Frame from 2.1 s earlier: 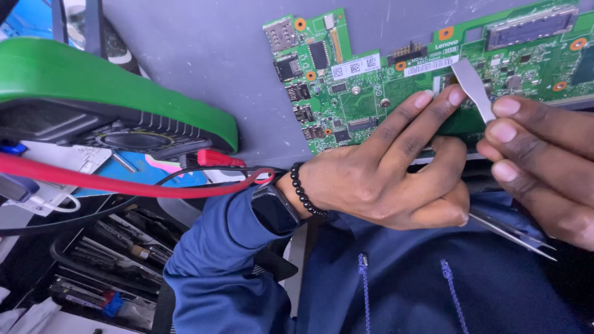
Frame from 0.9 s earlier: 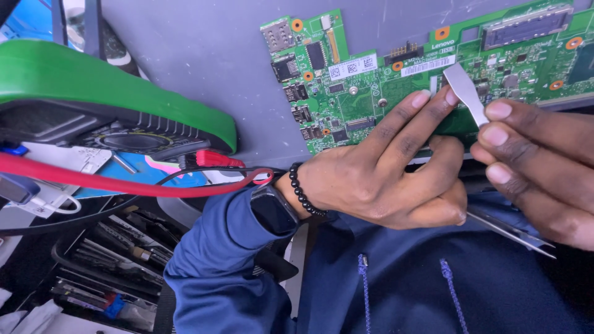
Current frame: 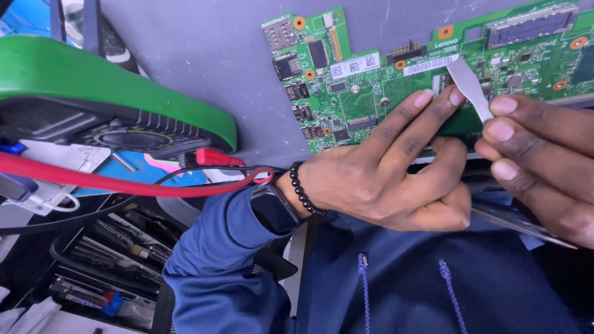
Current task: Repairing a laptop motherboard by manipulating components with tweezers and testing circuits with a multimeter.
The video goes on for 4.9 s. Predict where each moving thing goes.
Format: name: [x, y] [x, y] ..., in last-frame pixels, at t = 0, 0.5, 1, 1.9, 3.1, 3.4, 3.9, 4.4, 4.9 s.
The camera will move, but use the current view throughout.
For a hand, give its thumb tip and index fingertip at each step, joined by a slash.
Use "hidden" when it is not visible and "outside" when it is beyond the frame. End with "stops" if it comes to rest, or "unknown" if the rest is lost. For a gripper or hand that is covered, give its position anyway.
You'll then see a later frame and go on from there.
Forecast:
flat metal pry tool: [474, 94] [473, 95] [473, 98] [481, 91] [482, 91] [485, 90] [486, 86] [484, 90] [482, 91]
metal tweezers: [506, 219] [501, 214] [502, 209] [500, 207] stops
right hand: [511, 168]/[505, 155] [503, 194]/[485, 143] [532, 231]/[480, 175] [525, 153]/[502, 150] [512, 152]/[505, 165] [504, 145]/[506, 166] [534, 139]/[499, 143] [513, 159]/[490, 157] [495, 161]/[485, 162]

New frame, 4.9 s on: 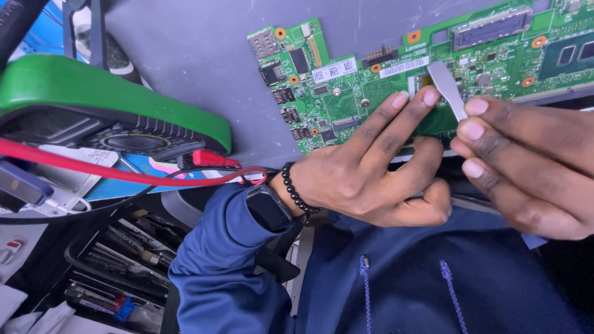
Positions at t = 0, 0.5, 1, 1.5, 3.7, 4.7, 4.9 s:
flat metal pry tool: [451, 96] [452, 94] [447, 92] [453, 90] [546, 18] stops
metal tweezers: [477, 204] [478, 206] [480, 206] [479, 205] [490, 227] [557, 85] [567, 64]
left hand: [429, 189]/[432, 181] [431, 189]/[431, 183] [430, 188]/[433, 183] [432, 189]/[432, 182] [450, 217]/[435, 195] [420, 178]/[425, 168] [427, 199]/[442, 175]
right hand: [481, 162]/[470, 163] [494, 164]/[471, 161] [484, 165]/[471, 160] [488, 159]/[473, 160] outside/[485, 155] unknown

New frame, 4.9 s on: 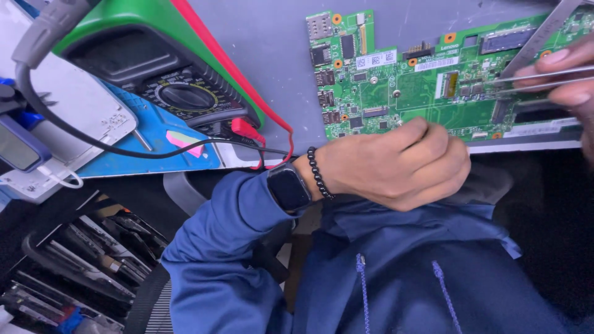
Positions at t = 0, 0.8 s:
metal tweezers: [552, 80] [528, 75]
left hand: [452, 169]/[463, 152] [466, 170]/[474, 154]
right hand: [557, 81]/[540, 62] [531, 82]/[563, 69]

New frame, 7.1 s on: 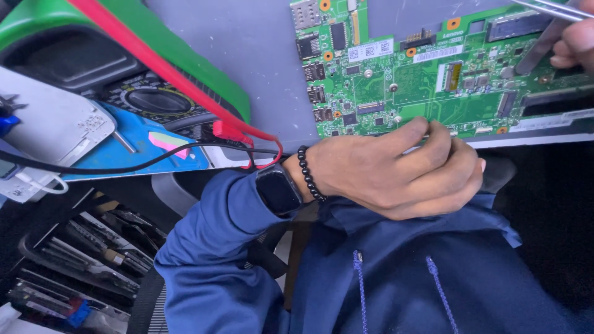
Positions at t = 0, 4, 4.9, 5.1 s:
metal tweezers: [562, 10] [521, 120] [528, 26] outside
left hand: [465, 178]/[477, 163] [463, 146]/[477, 80] [483, 50]/[541, 1] [487, 67]/[535, 40]
right hand: [563, 51]/[558, 35] [514, 148]/[526, 159] unknown

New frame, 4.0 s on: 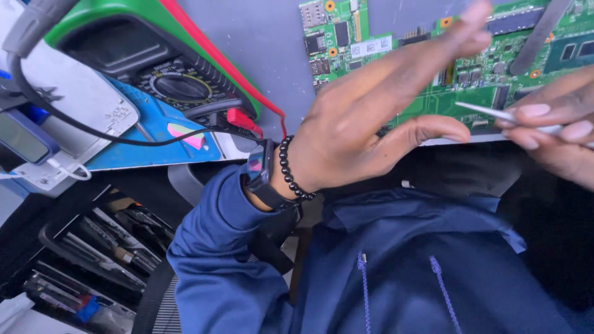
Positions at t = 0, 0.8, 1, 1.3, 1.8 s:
metal tweezers: [524, 122] [527, 30] outside [529, 7] [528, 12]
left hand: [462, 133]/[471, 67] [479, 44]/outside [483, 60]/[523, 33] [509, 97]/[509, 18] [487, 53]/[478, 61]

